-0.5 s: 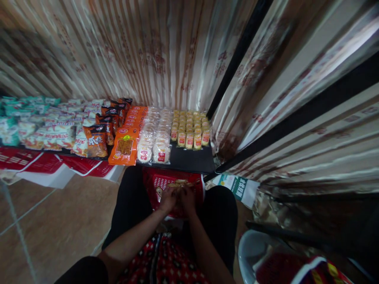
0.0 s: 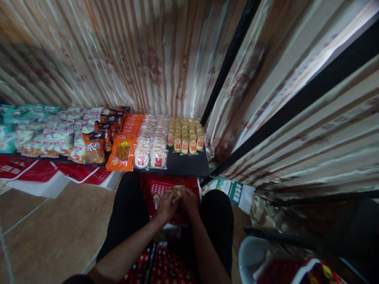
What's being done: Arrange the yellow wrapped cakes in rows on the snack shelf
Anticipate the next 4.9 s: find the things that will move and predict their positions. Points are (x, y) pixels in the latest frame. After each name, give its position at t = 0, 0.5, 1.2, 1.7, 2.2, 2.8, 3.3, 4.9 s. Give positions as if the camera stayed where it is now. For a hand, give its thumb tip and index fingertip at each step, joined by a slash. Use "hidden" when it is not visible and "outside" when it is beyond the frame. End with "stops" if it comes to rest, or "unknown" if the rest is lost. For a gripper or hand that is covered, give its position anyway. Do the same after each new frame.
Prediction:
yellow wrapped cake with red label: (178, 193) (179, 195) (178, 194) (178, 193) (180, 190) (183, 181) (182, 169) (173, 149)
left hand: (175, 201)/(178, 192) (177, 199)/(179, 192) (177, 196)/(180, 193) (177, 194)/(180, 192) (174, 191)/(177, 190) (174, 187)/(177, 183) (176, 179)/(179, 171) (178, 161)/(178, 154)

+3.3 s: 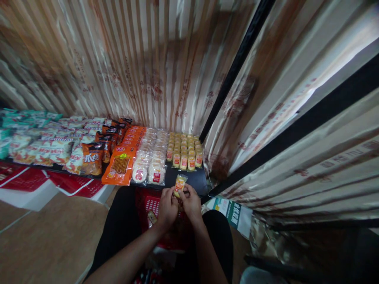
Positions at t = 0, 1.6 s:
yellow wrapped cake with red label: (179, 186) (172, 165)
left hand: (173, 197)/(177, 188) (176, 178)/(177, 170)
right hand: (180, 190)/(181, 186) (175, 174)/(175, 168)

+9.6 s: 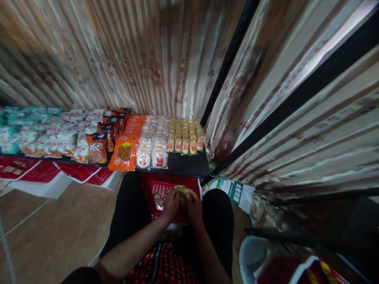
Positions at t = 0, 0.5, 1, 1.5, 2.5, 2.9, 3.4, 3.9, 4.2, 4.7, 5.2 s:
yellow wrapped cake with red label: (183, 192) (182, 192) (183, 191) (184, 191) (191, 174) (196, 165) (200, 157) (203, 151) (203, 148) stops
left hand: (177, 196)/(180, 191) (180, 190)/(181, 194) (184, 194)/(182, 197) (185, 196)/(183, 193) (187, 179)/(188, 174) (191, 169)/(193, 165) (196, 160)/(198, 157) (200, 157)/(200, 153) (201, 153)/(201, 151) (200, 152)/(200, 149) (200, 155)/(201, 152)
right hand: (189, 195)/(187, 190) (187, 198)/(184, 194) (187, 205)/(183, 196) (189, 203)/(186, 198) (195, 181)/(194, 175) (197, 174)/(200, 165) (200, 166)/(203, 159) (202, 160)/(206, 153) (202, 156)/(205, 151) stops

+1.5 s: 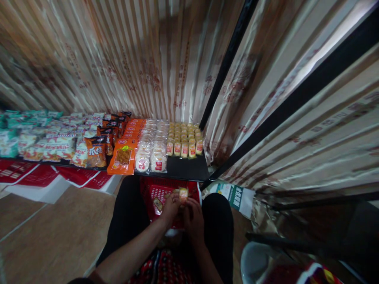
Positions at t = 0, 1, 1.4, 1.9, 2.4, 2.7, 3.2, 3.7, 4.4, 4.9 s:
yellow wrapped cake with red label: (183, 196) (190, 178) (194, 169) (199, 161) (202, 155) (202, 152) (201, 151) (201, 150) (200, 153) (200, 153)
left hand: (183, 201)/(181, 198) (185, 183)/(187, 177) (190, 173)/(191, 169) (195, 163)/(197, 161) (199, 160)/(199, 157) (199, 157)/(199, 154) (199, 156)/(198, 153) (198, 159)/(200, 156) (196, 161)/(200, 160) (194, 170)/(200, 172)
right hand: (187, 208)/(185, 202) (194, 185)/(193, 179) (195, 178)/(199, 169) (199, 170)/(201, 162) (200, 163)/(204, 157) (200, 159)/(204, 155) (201, 159)/(204, 153) (200, 160)/(202, 153) (199, 161)/(203, 152) (198, 170)/(198, 162)

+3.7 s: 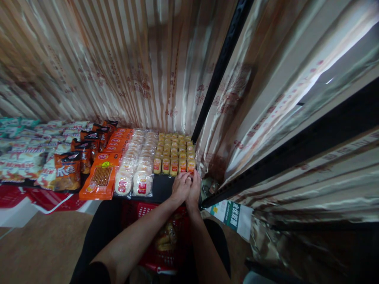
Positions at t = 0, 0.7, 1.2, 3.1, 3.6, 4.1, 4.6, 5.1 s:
left hand: (188, 179)/(191, 174) (185, 182)/(190, 180) (182, 195)/(189, 196) unknown
right hand: (190, 180)/(193, 170) (189, 181)/(194, 170) (187, 194)/(188, 183) unknown

